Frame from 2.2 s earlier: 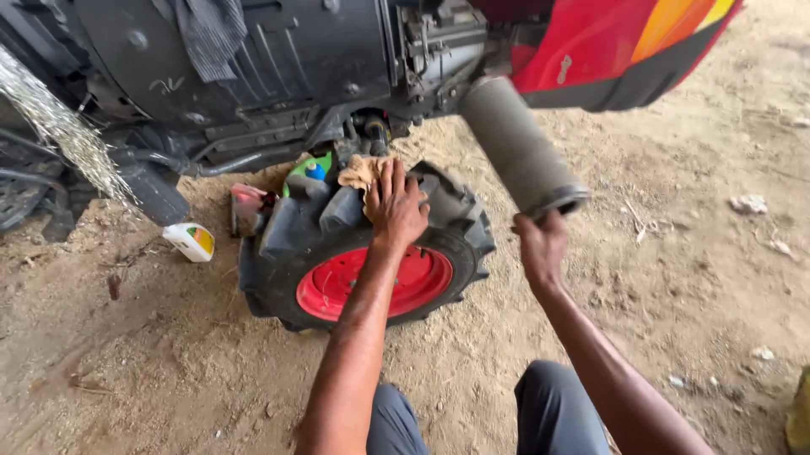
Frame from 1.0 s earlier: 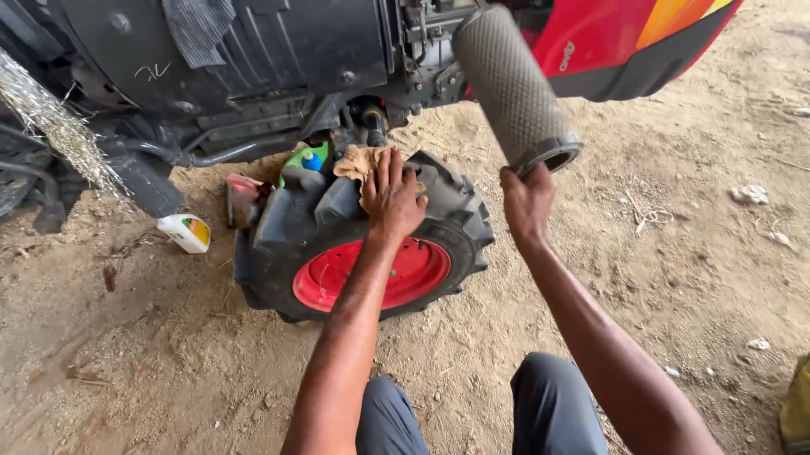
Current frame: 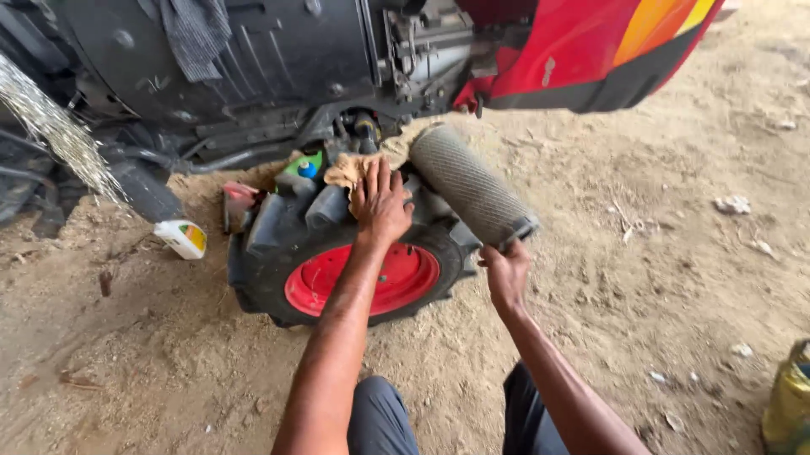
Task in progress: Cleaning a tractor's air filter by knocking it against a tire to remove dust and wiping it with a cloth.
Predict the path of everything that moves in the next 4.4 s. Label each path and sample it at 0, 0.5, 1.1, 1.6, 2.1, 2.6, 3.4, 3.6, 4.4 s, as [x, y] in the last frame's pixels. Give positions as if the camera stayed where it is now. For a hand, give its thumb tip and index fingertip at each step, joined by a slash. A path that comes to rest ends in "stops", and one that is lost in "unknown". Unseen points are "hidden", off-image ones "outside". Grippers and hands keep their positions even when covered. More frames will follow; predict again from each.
gray mesh cylindrical air filter: [472, 186] [466, 206] [517, 156] [525, 115] [475, 164] [508, 134] [474, 212] [466, 218] [536, 176]
left hand: [412, 207]/[396, 171] [438, 202]/[404, 180] [429, 175]/[409, 150] [423, 201]/[401, 168] [423, 197]/[401, 165] [419, 198]/[399, 168] [405, 202]/[409, 192] [423, 206]/[409, 187] [430, 228]/[451, 201]
right hand: [479, 253]/[479, 237] [520, 263]/[514, 259] [562, 198]/[547, 191] [495, 203]/[499, 196] [483, 219]/[489, 204] [485, 208]/[490, 202] [559, 252]/[525, 257] [550, 262]/[522, 260] [534, 223]/[562, 198]

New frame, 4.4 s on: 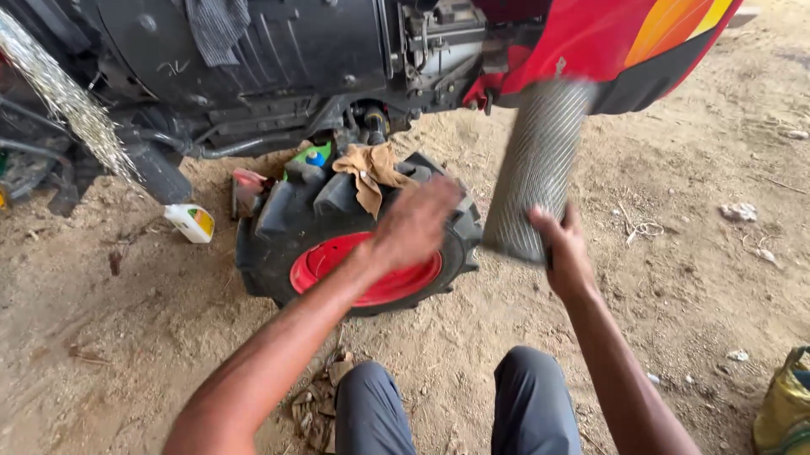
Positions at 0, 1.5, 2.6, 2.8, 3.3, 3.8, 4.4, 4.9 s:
gray mesh cylindrical air filter: [538, 171] [493, 177] [548, 101] [495, 135] [515, 117] [531, 99] [518, 187] [484, 222]
left hand: [432, 220]/[453, 193] [433, 180]/[430, 182] [421, 203]/[408, 155] [418, 200]/[410, 152] [418, 200]/[409, 153] [417, 203]/[407, 155] [432, 200]/[414, 159] [476, 203]/[465, 201]
right hand: [533, 216]/[563, 194] [540, 200]/[515, 206] [509, 160]/[569, 128] [475, 193]/[524, 141] [501, 168]/[546, 121] [512, 156]/[574, 104] [569, 214]/[529, 210] [520, 262]/[504, 251]

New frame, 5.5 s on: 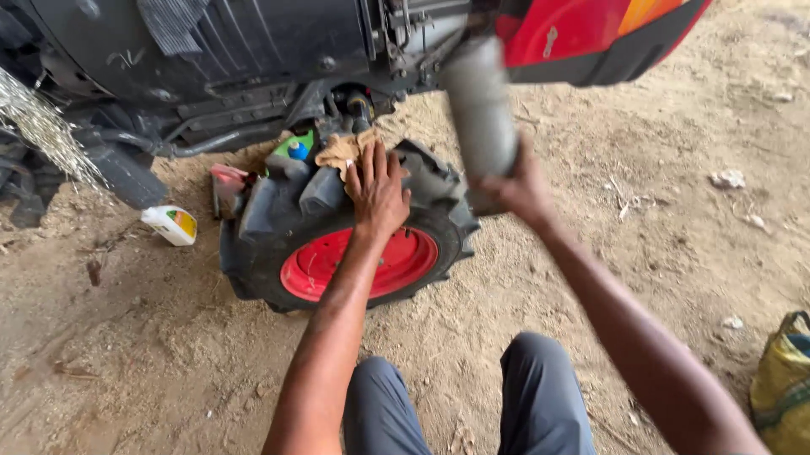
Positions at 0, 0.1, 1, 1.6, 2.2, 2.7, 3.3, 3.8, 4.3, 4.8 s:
gray mesh cylindrical air filter: [482, 123] [519, 80] [542, 68] [452, 161] [489, 188] [484, 196] [461, 199] [549, 81] [504, 118] [443, 133]
left hand: [408, 191]/[391, 152] [408, 195]/[390, 154] [403, 193]/[394, 159] [406, 197]/[392, 159] [425, 168]/[425, 158] [478, 248]/[447, 165] [467, 244]/[489, 176] [414, 194]/[391, 151] stops
right hand: [488, 176]/[515, 133] [503, 143]/[556, 86] [519, 120]/[600, 59] [486, 196]/[505, 171] [543, 238]/[502, 212] [566, 197]/[561, 174] [530, 224]/[523, 212] [536, 167]/[553, 148] [475, 197]/[490, 185] [446, 210]/[448, 208]

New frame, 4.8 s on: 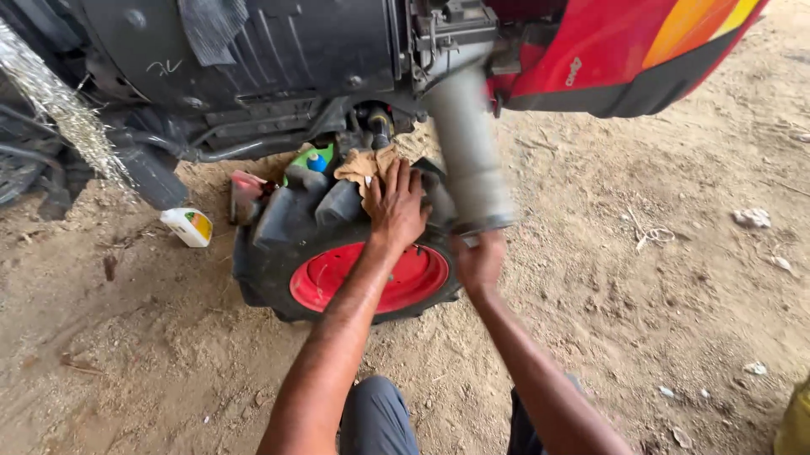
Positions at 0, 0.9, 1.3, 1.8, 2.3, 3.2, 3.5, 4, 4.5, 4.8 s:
gray mesh cylindrical air filter: [467, 149] [558, 141] [487, 183] [479, 206] [510, 232] [486, 268] [484, 327] [497, 332] [502, 304] [501, 298]
tan cloth rag: [366, 166] [366, 166] [366, 166] [367, 166] [506, 174] [466, 225] [545, 222] [516, 216] [601, 218] [673, 189]
left hand: [428, 208]/[413, 170] [429, 209]/[415, 167] [434, 209]/[415, 161] [379, 177]/[375, 161] [476, 166]/[477, 152] [452, 192]/[444, 181] [515, 179]/[516, 183] [490, 165]/[486, 201] [552, 281]/[494, 203] [541, 297]/[492, 213]
right hand: [464, 227]/[467, 225] [511, 231]/[517, 222] [485, 255]/[488, 241] [538, 268]/[535, 273] [594, 246]/[563, 243] [589, 205]/[561, 224] [559, 209]/[531, 246] [539, 232]/[520, 246] [559, 204]/[555, 209] [612, 171]/[599, 163]

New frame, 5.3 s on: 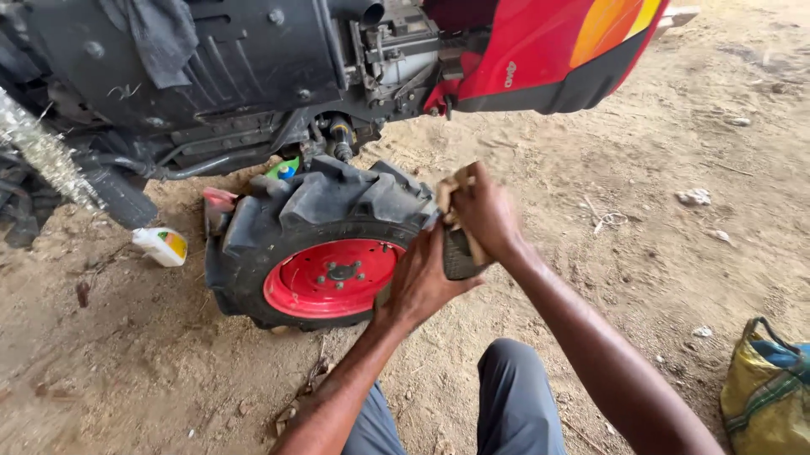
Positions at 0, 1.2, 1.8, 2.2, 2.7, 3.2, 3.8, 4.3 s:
gray mesh cylindrical air filter: [437, 268] [420, 259] [418, 259] [422, 267] [431, 278] [426, 278] [442, 274] [424, 266]
tan cloth rag: [456, 202] [453, 206] [425, 222] [466, 190] [519, 188] [429, 214] [443, 209] [477, 231]
left hand: [482, 284]/[441, 211] [449, 280]/[410, 206] [455, 278]/[441, 211] [451, 269]/[407, 199] [438, 259]/[420, 206] [474, 276]/[432, 214] [485, 291]/[447, 217] [459, 265]/[410, 204]
right hand: [458, 187]/[468, 179] [457, 211]/[459, 203] [441, 227]/[435, 211] [475, 195]/[469, 175] [513, 198]/[500, 198] [435, 208]/[443, 208] [452, 198]/[445, 202] [500, 241]/[480, 238]

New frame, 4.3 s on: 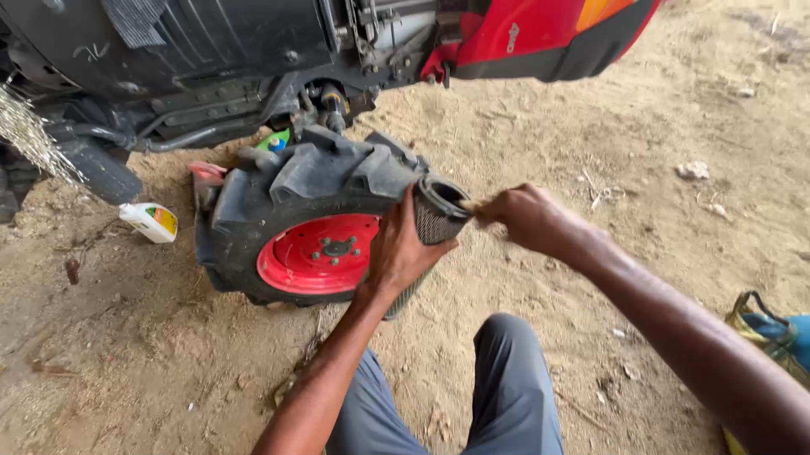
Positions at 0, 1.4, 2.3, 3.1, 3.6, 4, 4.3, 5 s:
gray mesh cylindrical air filter: [420, 246] [424, 250] [443, 252] [419, 244] [410, 244] [416, 246] [435, 266] [416, 247]
tan cloth rag: [476, 211] [503, 233] [484, 194] [507, 243] [461, 219] [471, 219] [511, 213] [515, 219]
left hand: [456, 246]/[406, 181] [463, 279]/[428, 200] [474, 272]/[447, 188] [461, 269]/[435, 192] [465, 263]/[438, 193] [464, 255]/[419, 185] [462, 262]/[437, 189] [450, 239]/[413, 173]
right hand: [499, 222]/[478, 219] [469, 190]/[464, 179] [480, 186]/[473, 181] [486, 203]/[488, 192] [460, 187]/[468, 189] [463, 214]/[466, 209] [513, 187]/[496, 192] [481, 185]/[481, 188]

